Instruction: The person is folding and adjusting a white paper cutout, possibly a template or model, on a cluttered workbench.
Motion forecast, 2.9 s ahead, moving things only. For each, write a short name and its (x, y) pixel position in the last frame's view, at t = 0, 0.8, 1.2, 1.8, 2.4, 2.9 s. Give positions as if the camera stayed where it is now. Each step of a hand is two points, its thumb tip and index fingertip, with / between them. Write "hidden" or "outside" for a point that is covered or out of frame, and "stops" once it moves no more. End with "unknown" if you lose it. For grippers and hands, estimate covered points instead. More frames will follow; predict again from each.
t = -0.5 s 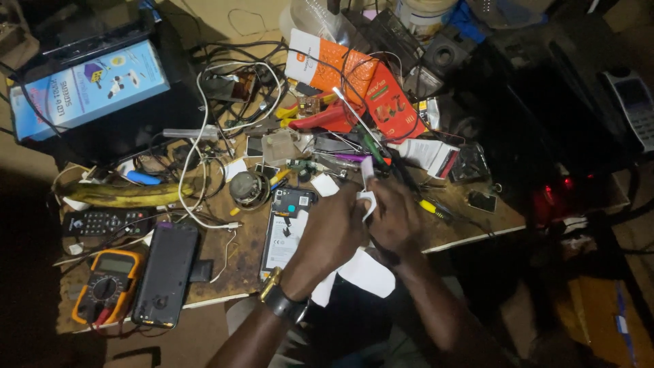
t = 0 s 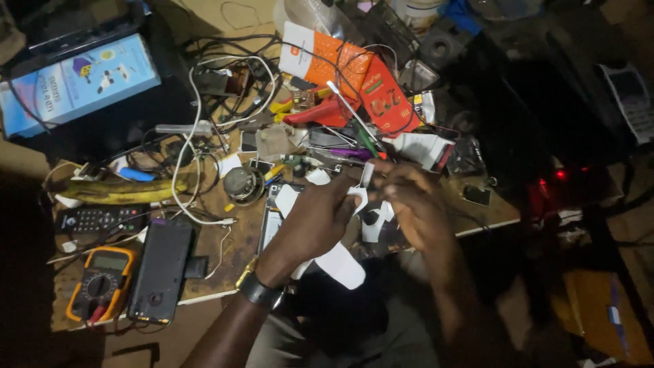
white four-blade paper cutout: (319, 231) (320, 228) (312, 230) (331, 224) stops
left hand: (353, 196)/(359, 185) (351, 233)/(351, 200) (347, 294)/(320, 278) (311, 274)/(308, 259) (349, 252)/(354, 260) (346, 253)/(347, 260)
right hand: (386, 189)/(389, 186) (430, 194)/(424, 193) (381, 208)/(384, 203) (406, 259)/(406, 258) (388, 299)/(388, 297) (376, 262)/(366, 260)

